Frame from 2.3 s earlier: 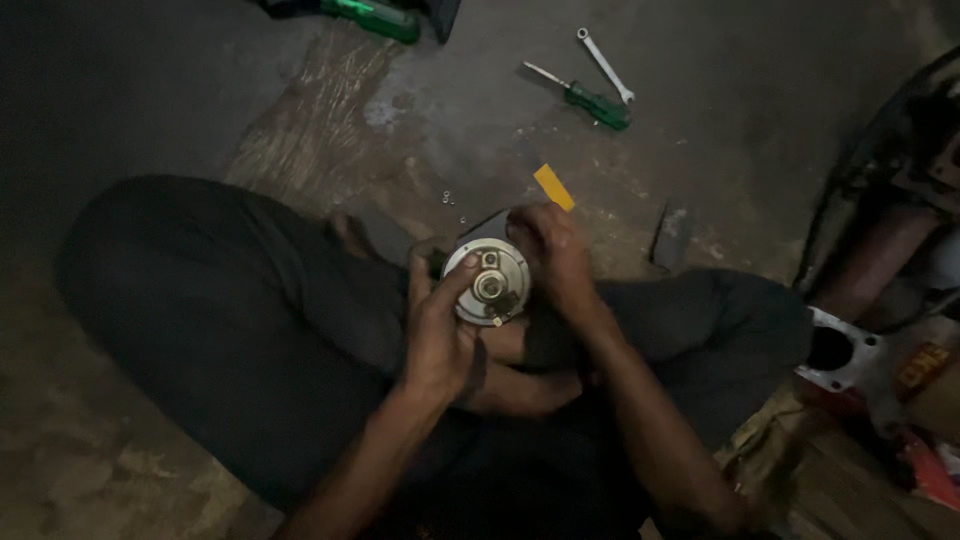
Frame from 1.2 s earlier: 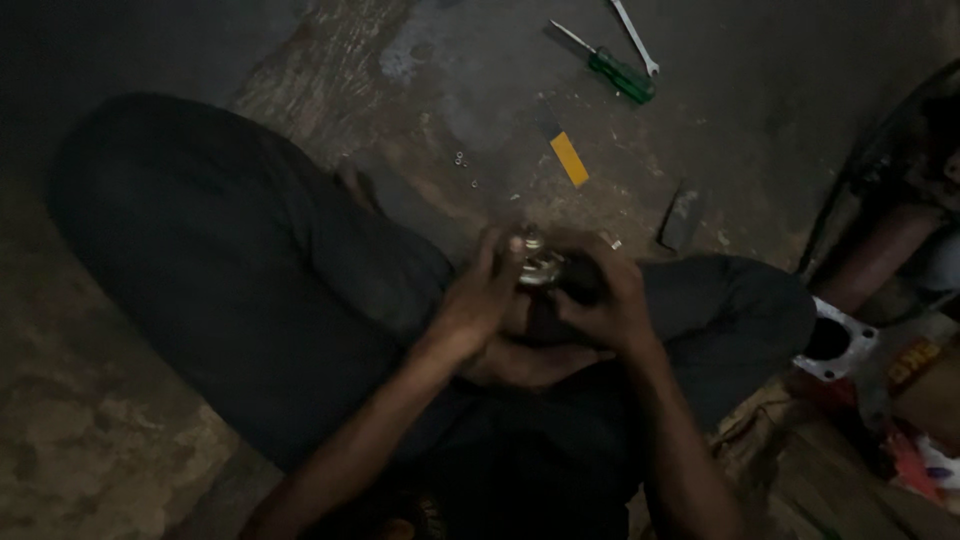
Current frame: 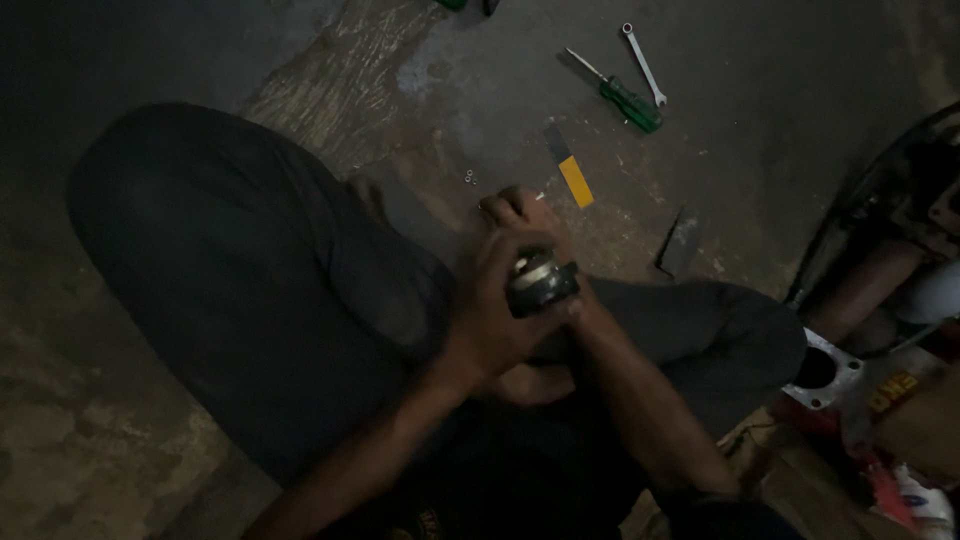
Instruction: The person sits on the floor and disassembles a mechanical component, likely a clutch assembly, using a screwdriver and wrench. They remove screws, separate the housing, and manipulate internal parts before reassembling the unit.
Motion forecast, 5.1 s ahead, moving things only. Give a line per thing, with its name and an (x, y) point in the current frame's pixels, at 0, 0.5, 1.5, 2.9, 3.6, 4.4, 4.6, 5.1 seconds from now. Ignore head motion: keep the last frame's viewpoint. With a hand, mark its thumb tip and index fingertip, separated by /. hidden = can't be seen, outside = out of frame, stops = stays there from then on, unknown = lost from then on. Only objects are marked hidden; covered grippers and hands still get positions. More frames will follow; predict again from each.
round black and metal horn unit: (540, 285) (532, 305) (539, 327) (513, 283) (516, 220) stops
small green-handled screwdriver: (618, 94) (618, 94) (618, 94) (618, 94) (603, 289) (586, 274) stops
left hand: (574, 308)/(549, 240) (569, 315)/(553, 270) (561, 342)/(551, 287) (534, 290)/(526, 253) (544, 232)/(523, 199) (541, 237)/(524, 197) (542, 238)/(526, 205) (539, 238)/(525, 207)
right hand: (496, 235)/(488, 205) (588, 262)/(591, 245) (591, 322)/(590, 312) (605, 183)/(632, 148) (603, 309)/(621, 289) (593, 301)/(604, 281) (592, 302)/(600, 279) (597, 305)/(593, 279)

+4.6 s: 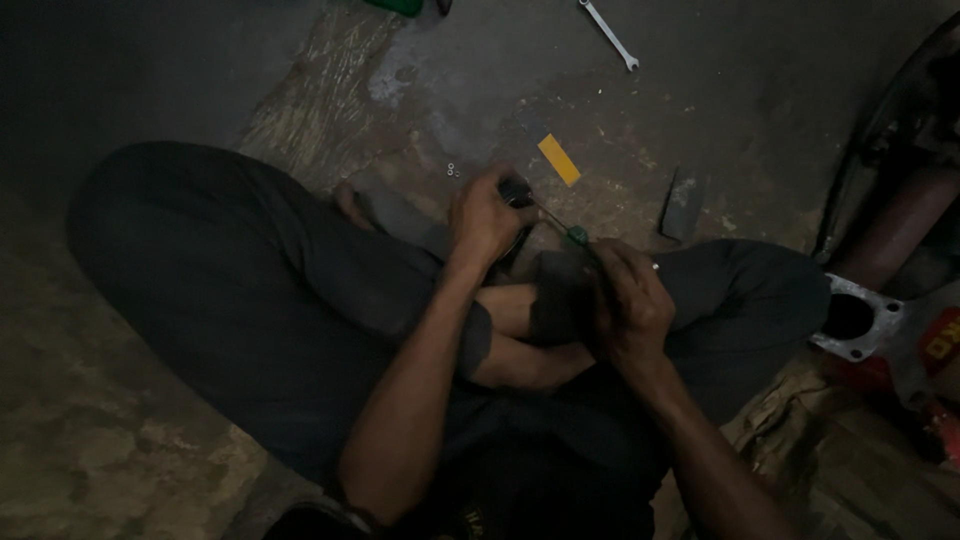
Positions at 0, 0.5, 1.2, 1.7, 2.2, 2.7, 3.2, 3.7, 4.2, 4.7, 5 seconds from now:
right hand: (594, 268)/(597, 243) (601, 270)/(591, 244) (611, 232)/(605, 219) (575, 255)/(587, 225) (576, 254)/(584, 228) (569, 257)/(582, 225) (570, 258)/(586, 225) (578, 237)/(585, 241) (586, 238)/(587, 250) (586, 247)/(588, 224) (585, 266)/(593, 234)

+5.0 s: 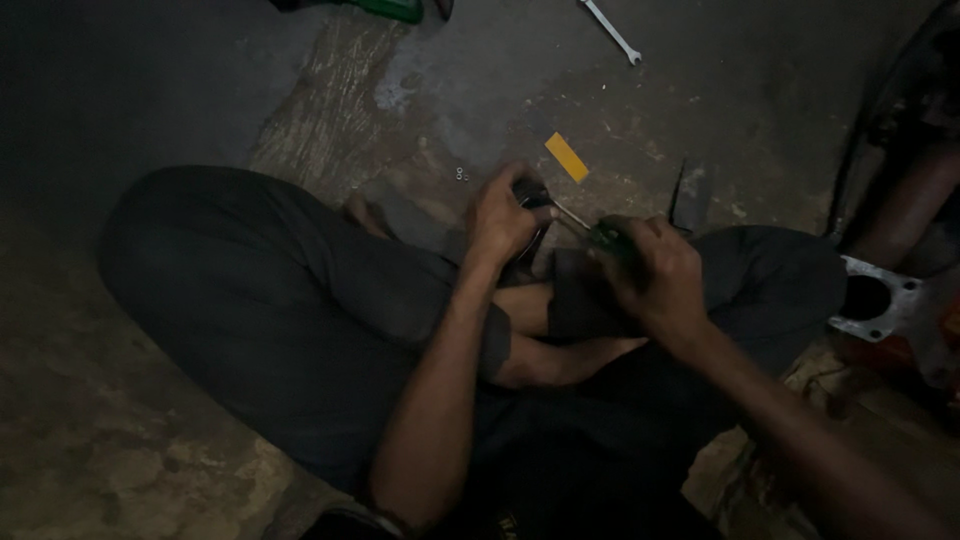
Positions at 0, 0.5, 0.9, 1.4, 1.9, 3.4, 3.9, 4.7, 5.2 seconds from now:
small green-handled screwdriver: (600, 234) (593, 232) (590, 233) (591, 230) (592, 222) (595, 219) (600, 224) (594, 213) (592, 229)
right hand: (603, 253)/(610, 222) (601, 251)/(603, 220) (604, 248)/(605, 224) (593, 252)/(598, 220) (593, 250)/(604, 215) (601, 245)/(605, 199) (593, 224)/(599, 228) (614, 235)/(598, 198) (594, 231)/(595, 229)

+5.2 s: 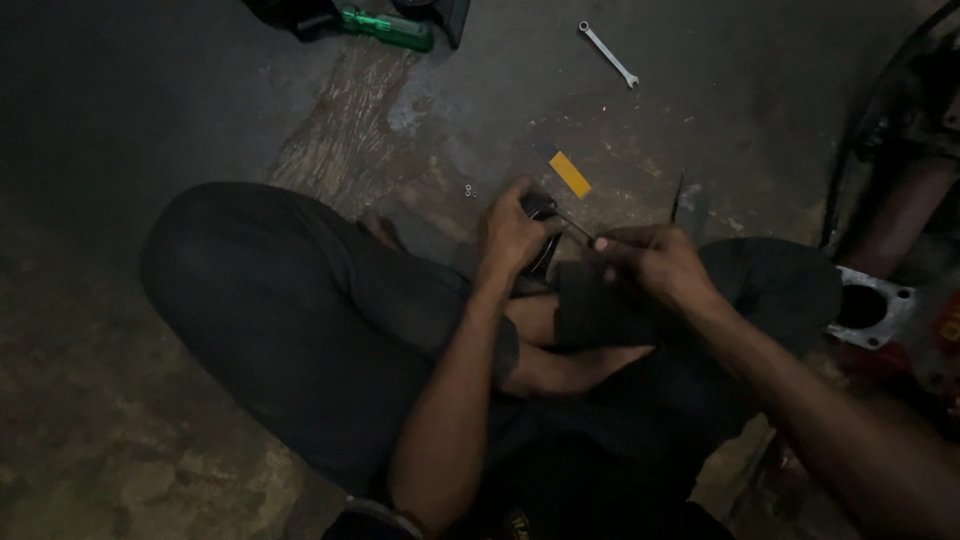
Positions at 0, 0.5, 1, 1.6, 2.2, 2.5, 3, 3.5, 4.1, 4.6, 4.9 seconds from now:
small green-handled screwdriver: (600, 243) (599, 244) (598, 230) (613, 231) (606, 224) (611, 233) (605, 232) (604, 229) (601, 223) (605, 232) (600, 240)
right hand: (603, 245)/(603, 244) (607, 237)/(600, 244) (611, 249)/(595, 212) (620, 224)/(608, 221) (624, 236)/(610, 211) (618, 226)/(605, 230) (621, 227)/(616, 230) (630, 228)/(619, 213) (623, 239)/(602, 199) (618, 228)/(609, 239) (612, 236)/(614, 270)

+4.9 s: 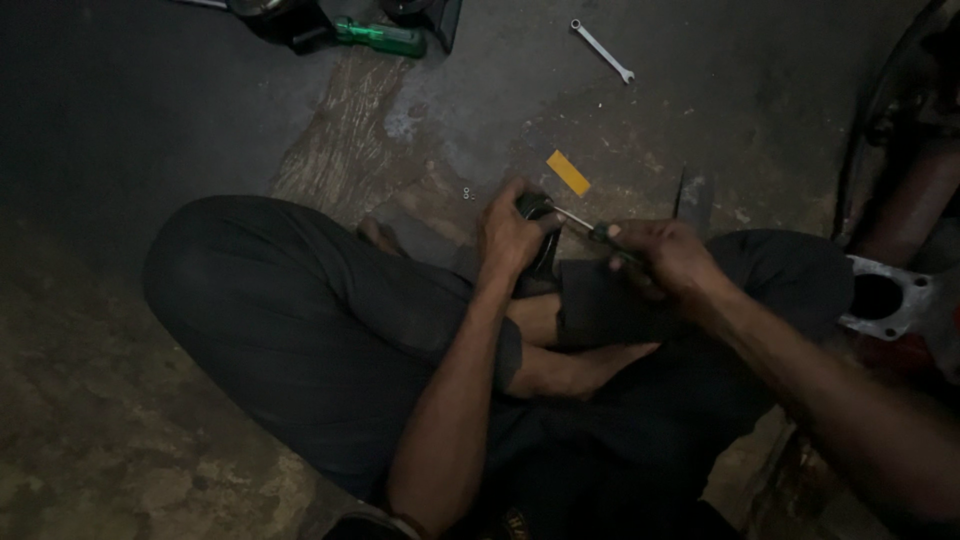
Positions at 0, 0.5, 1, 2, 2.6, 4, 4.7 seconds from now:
round black and metal horn unit: (535, 220) (537, 221) (538, 221) (539, 223) (537, 224) (525, 226) (633, 186)
small green-handled screwdriver: (603, 234) (600, 227) (601, 227) (615, 226) (612, 235) (603, 127) (561, 140)
left hand: (562, 219)/(537, 196) (564, 217)/(531, 185) (566, 220)/(537, 193) (565, 223)/(529, 187) (564, 225)/(535, 194) (528, 191)/(526, 172) (570, 208)/(540, 98)
right hand: (615, 230)/(618, 265) (608, 251)/(592, 213) (620, 241)/(608, 207) (620, 227)/(612, 216) (634, 222)/(622, 222) (601, 167)/(612, 129) (613, 233)/(652, 136)

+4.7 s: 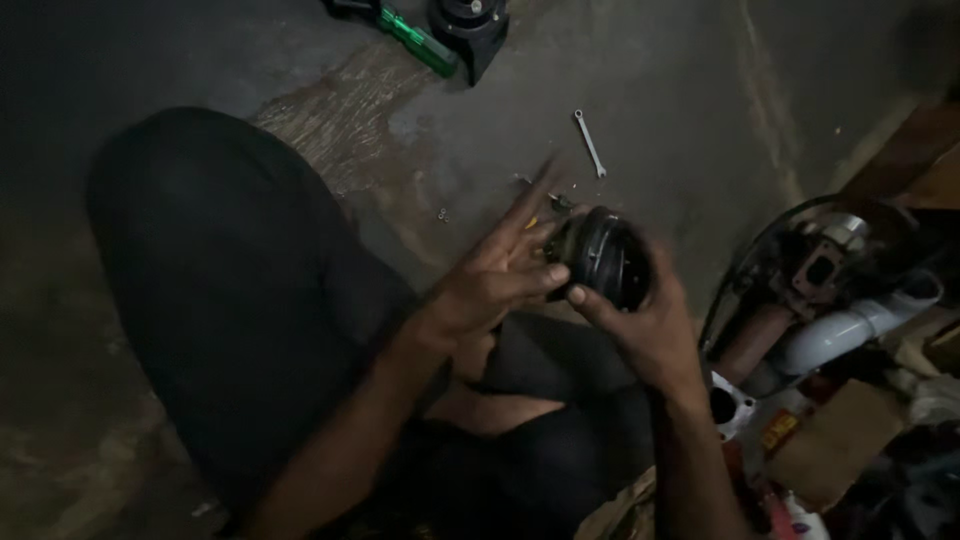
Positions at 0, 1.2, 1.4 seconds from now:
round black and metal horn unit: (600, 261) (648, 270) (648, 272)
left hand: (560, 261)/(553, 162) (612, 284)/(637, 204) (608, 287)/(639, 205)
right hand: (568, 294)/(615, 228) (618, 329)/(674, 206) (618, 331)/(671, 206)

